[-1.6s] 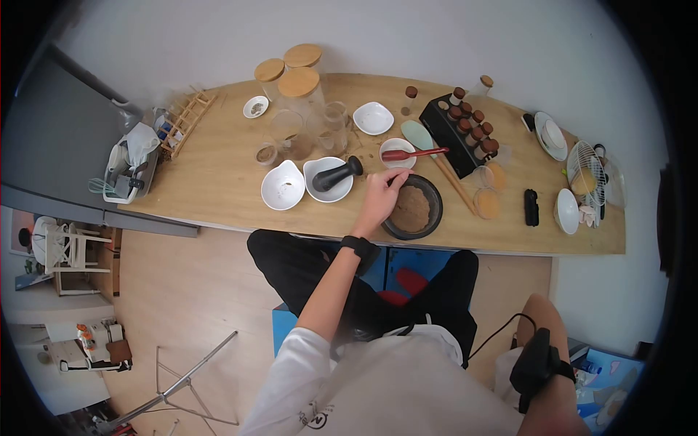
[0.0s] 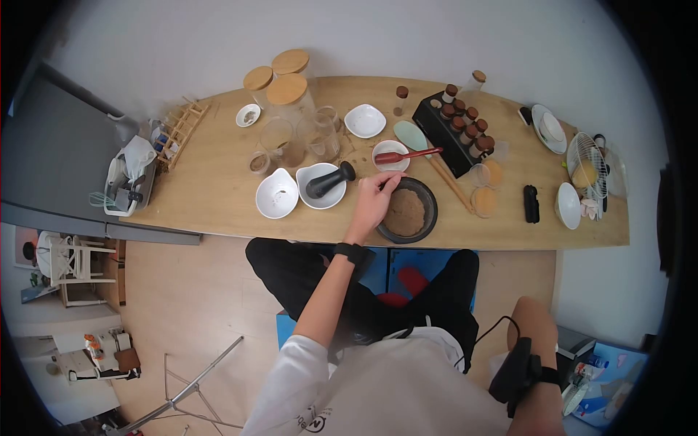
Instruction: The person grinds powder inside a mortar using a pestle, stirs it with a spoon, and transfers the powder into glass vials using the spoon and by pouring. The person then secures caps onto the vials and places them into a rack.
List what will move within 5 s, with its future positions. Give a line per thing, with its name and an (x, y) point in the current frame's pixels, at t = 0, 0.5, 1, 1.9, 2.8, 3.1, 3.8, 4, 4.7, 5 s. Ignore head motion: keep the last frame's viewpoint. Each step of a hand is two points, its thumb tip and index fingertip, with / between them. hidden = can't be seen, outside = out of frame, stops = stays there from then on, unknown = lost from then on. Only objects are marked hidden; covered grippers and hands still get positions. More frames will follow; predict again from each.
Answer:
red spoon: (408, 155) (408, 155) (408, 155) (439, 191) (441, 204) (430, 207) (426, 206) (433, 210) (422, 224) (418, 222)

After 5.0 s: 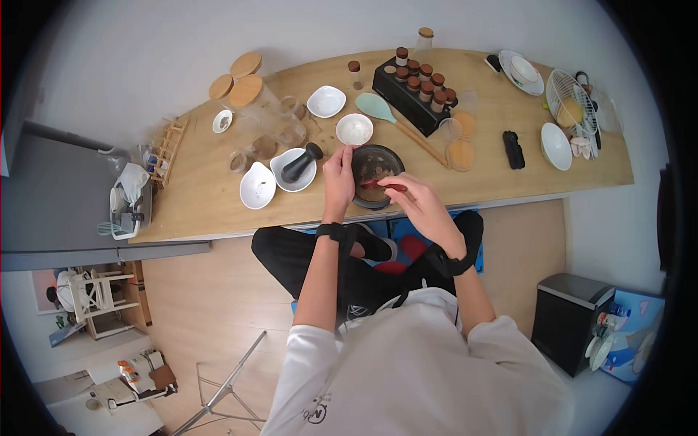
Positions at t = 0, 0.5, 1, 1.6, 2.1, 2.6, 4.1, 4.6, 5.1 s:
red spoon: (382, 185) (382, 175) (382, 179) (384, 181) (380, 184) (400, 178) (389, 169) (384, 182) (390, 185)
right hand: (392, 191)/(385, 181) (392, 188)/(385, 176) (383, 192)/(376, 178) (385, 199)/(381, 184) (379, 186)/(383, 179) (395, 166)/(400, 167) (388, 177)/(381, 168) (388, 185)/(380, 175) (387, 185)/(382, 177)

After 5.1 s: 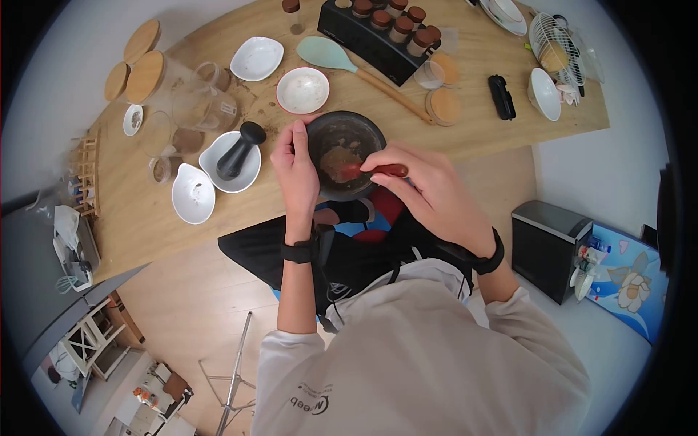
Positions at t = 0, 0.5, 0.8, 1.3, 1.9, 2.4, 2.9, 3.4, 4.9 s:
red spoon: (373, 170) (372, 165) (379, 164) (392, 151) (403, 164) (381, 181) stops
glass vial: (361, 15) (361, 15) (361, 15) (361, 15) (361, 15) (361, 15) (361, 15) (361, 15) (346, 211)
brown vial cap: (363, 7) (363, 7) (363, 7) (363, 7) (363, 7) (363, 7) (363, 7) (363, 7) (357, 215)
left hand: (297, 122)/(315, 120) (298, 123)/(315, 120) (298, 122)/(315, 119) (298, 125)/(314, 122) (297, 125)/(312, 124) (297, 125)/(311, 120) (297, 124)/(309, 118) (298, 124)/(312, 121) (370, 208)/(351, 191)
right hand: (376, 182)/(367, 170) (381, 174)/(378, 161) (388, 165)/(384, 152) (383, 154)/(372, 144) (415, 147)/(415, 130) (377, 22)/(380, 11) (384, 13)/(390, 1) (376, 21)/(384, 8) (362, 259)/(361, 223)

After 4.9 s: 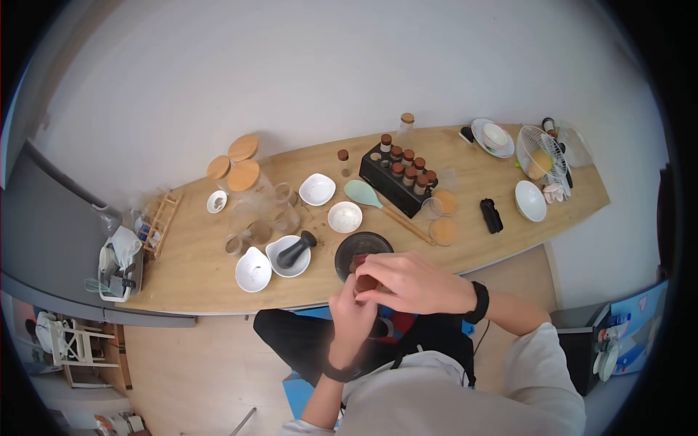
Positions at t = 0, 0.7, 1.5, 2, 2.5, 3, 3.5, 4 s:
glass vial: (363, 296) hidden hidden hidden hidden hidden (318, 302) (319, 281)
brown vial cap: (366, 283) (370, 316) hidden hidden hidden hidden (460, 232) (405, 249)
left hand: (377, 287)/(366, 274) (381, 322)/(378, 316) (385, 319)/(377, 307) (381, 316)/(376, 305) (375, 310)/(374, 300) (381, 320)/(376, 316) (333, 285)/(326, 299) (330, 271)/(323, 274)
right hand: (364, 296)/(365, 277) (379, 329)/(365, 327) (376, 326)/(363, 306) (374, 324)/(360, 306) (386, 315)/(359, 313) (391, 324)/(374, 320) (450, 237)/(452, 226) (402, 256)/(408, 251)

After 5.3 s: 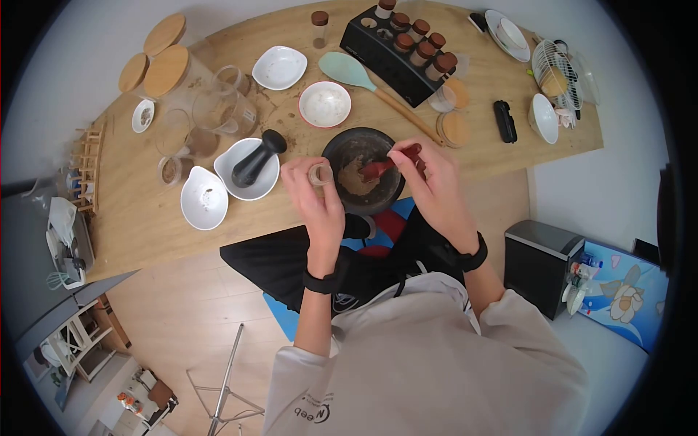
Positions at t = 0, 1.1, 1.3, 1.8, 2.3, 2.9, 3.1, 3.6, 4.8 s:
red spoon: (390, 162) (384, 163) (391, 164) (403, 169) (412, 164) (415, 176) (423, 167) (407, 168) (413, 164)
glass vial: (318, 174) (320, 174) (320, 174) (328, 168) (333, 164) (333, 165) (331, 166) (318, 170) (334, 167)
left hand: (327, 166)/(319, 163) (328, 168)/(323, 162) (327, 166)/(322, 163) (329, 170)/(331, 155) (328, 172)/(336, 150) (327, 172)/(333, 151) (328, 169)/(329, 154) (329, 164)/(320, 156) (329, 171)/(335, 154)
right hand: (396, 158)/(396, 155) (416, 143)/(403, 151) (429, 147)/(413, 153) (453, 167)/(435, 166) (458, 169)/(441, 163) (439, 198)/(437, 182) (452, 190)/(447, 175) (417, 177)/(421, 168) (460, 161)/(441, 161)

